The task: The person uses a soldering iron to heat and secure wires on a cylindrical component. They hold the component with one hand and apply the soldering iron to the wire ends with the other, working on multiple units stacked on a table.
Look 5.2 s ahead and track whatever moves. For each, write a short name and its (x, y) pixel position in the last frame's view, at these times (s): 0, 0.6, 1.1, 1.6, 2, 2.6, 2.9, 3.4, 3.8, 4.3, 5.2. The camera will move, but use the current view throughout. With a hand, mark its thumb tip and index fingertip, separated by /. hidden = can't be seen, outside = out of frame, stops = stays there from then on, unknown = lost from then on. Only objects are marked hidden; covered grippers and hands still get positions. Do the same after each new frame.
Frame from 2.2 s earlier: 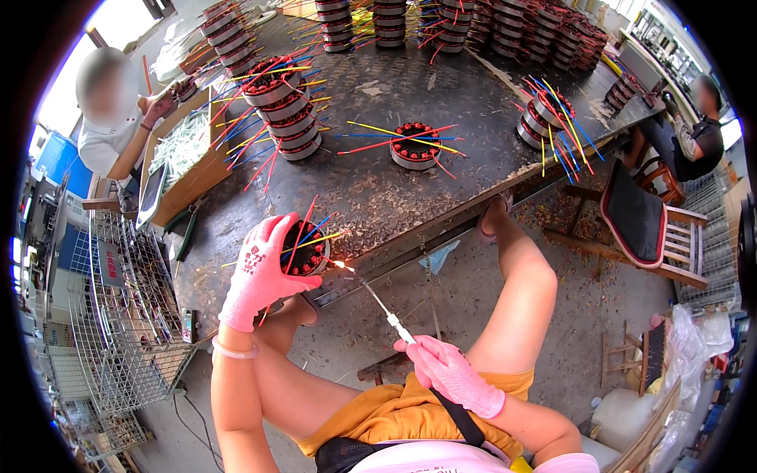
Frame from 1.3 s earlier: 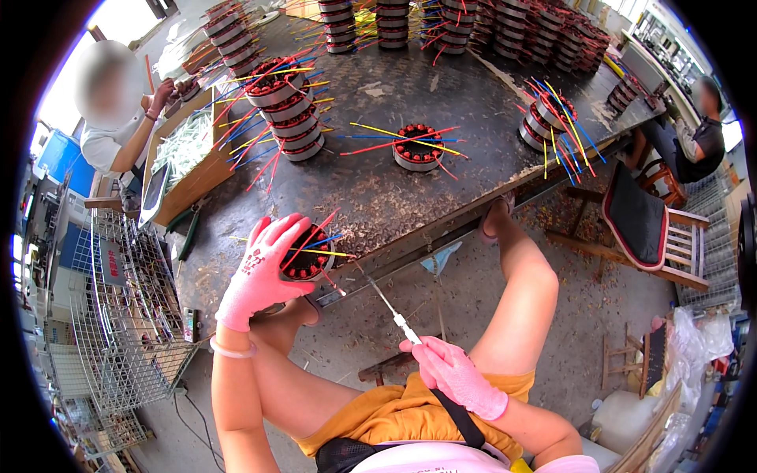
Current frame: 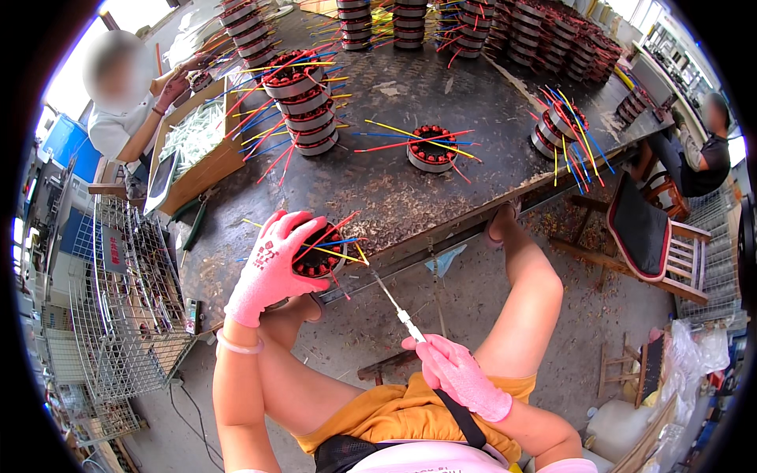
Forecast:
motor stator with colored wires: hidden (315, 252) (316, 252) (315, 253) (316, 252) (316, 253) (317, 252) (317, 252) (317, 252) (315, 252) (287, 242)
soldering torch with white handle: (408, 323) (409, 323) (409, 322) (410, 322) (409, 322) (409, 322) (409, 321) (409, 321) (408, 321) (417, 318) (428, 313)

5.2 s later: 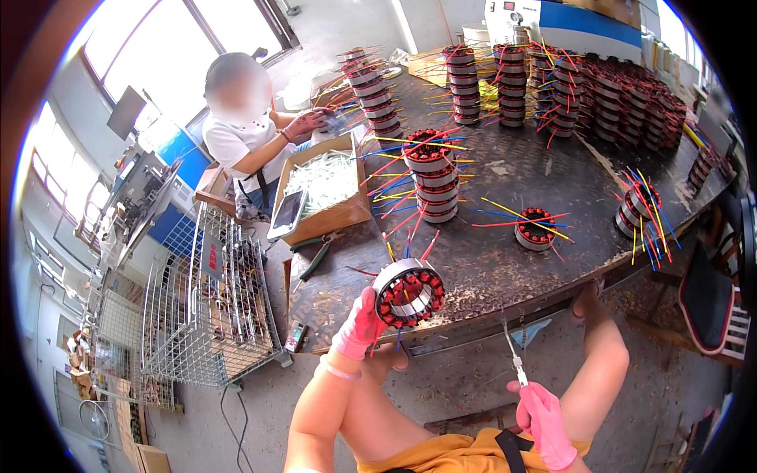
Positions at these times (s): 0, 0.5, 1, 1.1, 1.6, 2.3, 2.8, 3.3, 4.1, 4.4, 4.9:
motor stator with colored wires: (408, 293) (403, 330) (404, 334) (407, 331) (414, 308) (423, 304) stops
soldering torch with white handle: (513, 370) (519, 369) (517, 369) (518, 368) (521, 369) (521, 369) (505, 383) (493, 387) stops
left hand: (364, 288)/(401, 267) (354, 333)/(431, 294) (358, 337)/(433, 297) (358, 325)/(435, 295) (362, 280)/(444, 282) (393, 298)/(425, 272) (430, 327)/(424, 271) stops

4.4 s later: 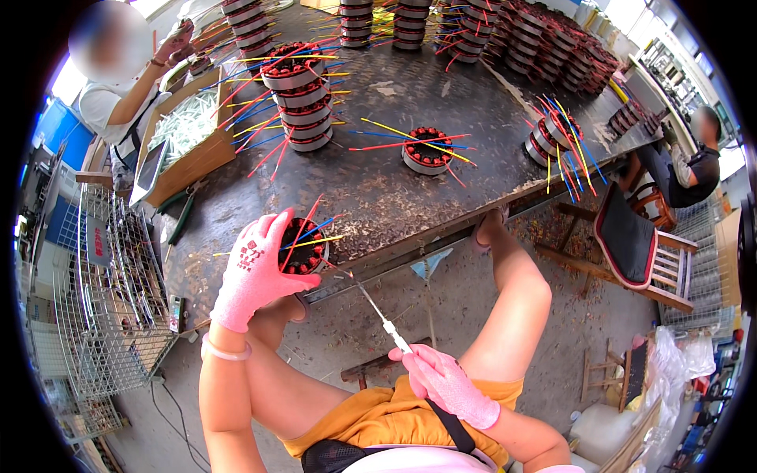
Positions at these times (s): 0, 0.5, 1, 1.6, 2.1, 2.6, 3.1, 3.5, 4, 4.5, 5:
left hand: (310, 280)/(292, 212) (311, 281)/(291, 213) (311, 280)/(291, 212) (310, 281)/(290, 213) (311, 281)/(291, 212) (306, 279)/(289, 211) (307, 280)/(289, 210) (308, 282)/(295, 212) (302, 287)/(310, 221) stops

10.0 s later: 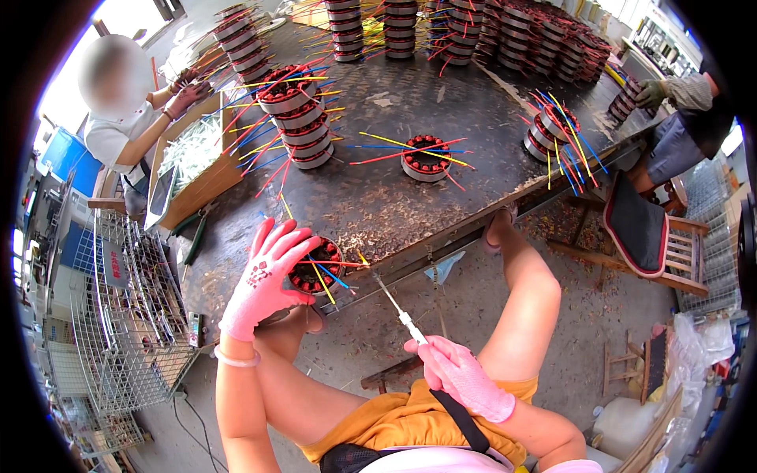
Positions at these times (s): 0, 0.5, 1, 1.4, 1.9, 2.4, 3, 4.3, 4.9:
motor stator with colored wires: (313, 265) (313, 265) (313, 265) (314, 265) (314, 265) (314, 265) hidden (316, 264) (213, 137)
soldering torch with white handle: (410, 325) (409, 326) (409, 326) (408, 326) (408, 327) (408, 326) (408, 326) (421, 325) (468, 301)
right hand: (422, 347)/(405, 348) (422, 347)/(404, 350) (421, 348)/(404, 349) (420, 348)/(404, 351) (420, 347)/(403, 350) (420, 347)/(404, 352) (420, 345)/(404, 350) (432, 346)/(415, 347) (481, 324)/(458, 325)

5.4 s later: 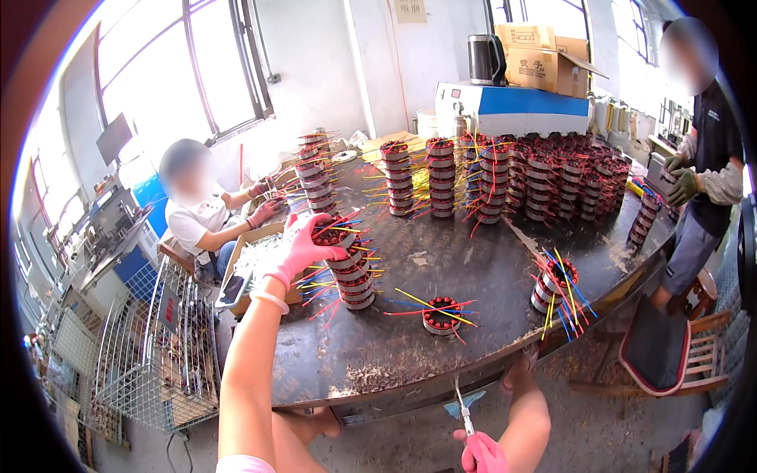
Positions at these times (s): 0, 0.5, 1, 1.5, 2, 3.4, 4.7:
soldering torch with white handle: (467, 419) (462, 420) (479, 422) (492, 421) (484, 418) (486, 424) (403, 446)
motor stator with colored wires: (441, 316) (441, 316) (441, 316) (441, 316) (441, 316) (441, 315) (342, 372)
left hand: (340, 257)/(330, 220) (349, 249)/(334, 221) (371, 288)/(366, 269) (427, 318)/(430, 291) (344, 252)/(336, 209) (442, 341)/(446, 295) (343, 395)/(348, 349)
right hand: (472, 437)/(455, 435) (466, 439)/(450, 434) (482, 440)/(465, 439) (496, 439)/(478, 438) (489, 436)/(471, 435) (489, 445)/(473, 441) (407, 463)/(398, 464)

